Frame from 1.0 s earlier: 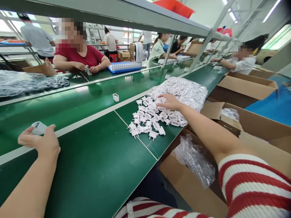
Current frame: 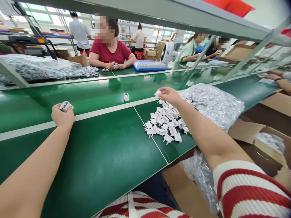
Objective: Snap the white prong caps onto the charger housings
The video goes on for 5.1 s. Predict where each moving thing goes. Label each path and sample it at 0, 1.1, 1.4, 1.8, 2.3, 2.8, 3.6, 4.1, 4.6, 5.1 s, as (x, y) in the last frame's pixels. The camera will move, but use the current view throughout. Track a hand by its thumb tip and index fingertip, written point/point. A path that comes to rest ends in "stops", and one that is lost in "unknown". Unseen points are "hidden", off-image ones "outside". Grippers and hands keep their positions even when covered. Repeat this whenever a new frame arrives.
white charger housing: hidden (115, 134) (114, 134) (112, 134) (109, 135) (109, 136) (75, 127) (41, 117) stops
white prong cap: (158, 94) (107, 132) (107, 133) (107, 133) (105, 135) (107, 134) (70, 124) (35, 114) stops
white charger housing: (126, 97) (126, 97) (126, 97) (126, 97) (126, 97) (126, 97) (126, 97) (66, 106) (120, 129) (126, 130)
white prong cap: hidden hidden hidden hidden hidden hidden hidden (141, 122) (123, 122) (120, 124)
right hand: (157, 95)/(157, 92) (112, 132)/(110, 130) (110, 132)/(110, 131) (111, 132)/(112, 131) (112, 133)/(112, 131) (113, 132)/(111, 132) (145, 131)/(143, 123) (140, 126)/(138, 121) (123, 118)/(120, 118) (117, 125)/(119, 120)

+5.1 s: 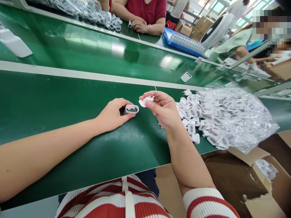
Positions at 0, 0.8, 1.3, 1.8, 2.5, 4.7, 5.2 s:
white charger housing: (131, 110) (132, 111) (129, 112) (128, 110) (97, 51) outside outside
white prong cap: (146, 101) (131, 106) (129, 109) (129, 108) (95, 44) outside outside
left hand: (136, 114)/(134, 109) (136, 116)/(133, 112) (136, 115)/(133, 112) (136, 115)/(132, 112) (99, 64)/(93, 58) unknown
right hand: (144, 100)/(144, 95) (133, 106)/(134, 101) (133, 108)/(128, 107) (134, 108)/(128, 107) (159, 123)/(154, 114) (149, 90)/(142, 94) (148, 93)/(147, 92)

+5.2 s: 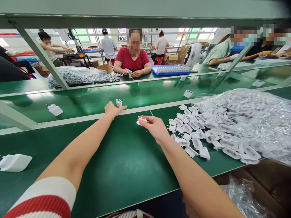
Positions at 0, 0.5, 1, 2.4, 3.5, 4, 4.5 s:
white charger housing: (119, 103) (125, 124) (108, 142) (95, 147) (68, 142) (52, 146) (60, 155)
white prong cap: (141, 121) (138, 127) (116, 136) (112, 141) (108, 134) (110, 138) (95, 142)
left hand: (125, 106)/(113, 102) (127, 126)/(127, 119) (130, 143)/(128, 139) (128, 143)/(127, 142) (115, 135)/(125, 133) (111, 137)/(125, 136) (111, 131)/(122, 139)
right hand: (138, 120)/(138, 119) (136, 122)/(136, 117) (128, 134)/(129, 129) (127, 135)/(123, 137) (123, 142)/(121, 132) (123, 143)/(122, 135) (120, 148)/(121, 142)

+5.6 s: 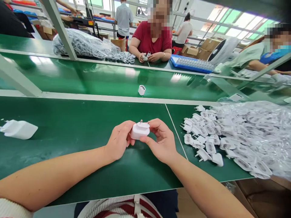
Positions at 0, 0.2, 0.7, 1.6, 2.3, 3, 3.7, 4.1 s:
white charger housing: (140, 133) (148, 124) (111, 82) (105, 84) (105, 84) (105, 84) hidden hidden
white prong cap: (143, 126) (153, 115) (116, 76) (103, 79) (103, 79) hidden hidden hidden
white charger housing: (142, 90) (142, 90) (142, 90) (145, 126) (140, 129) (130, 131) (128, 132) (127, 133)
white prong cap: hidden hidden hidden (165, 114) (150, 123) (141, 127) stops
left hand: (133, 122)/(137, 133) (146, 128)/(142, 125) (116, 84)/(111, 84) (144, 126)/(143, 116) (144, 135)/(142, 130) (143, 134)/(140, 133) (143, 135)/(142, 132) (143, 136)/(141, 134)
right hand: (138, 137)/(145, 129) (144, 124)/(145, 117) (177, 121)/(175, 113) (162, 111)/(162, 107) (149, 120)/(148, 118) (140, 126)/(138, 127) stops

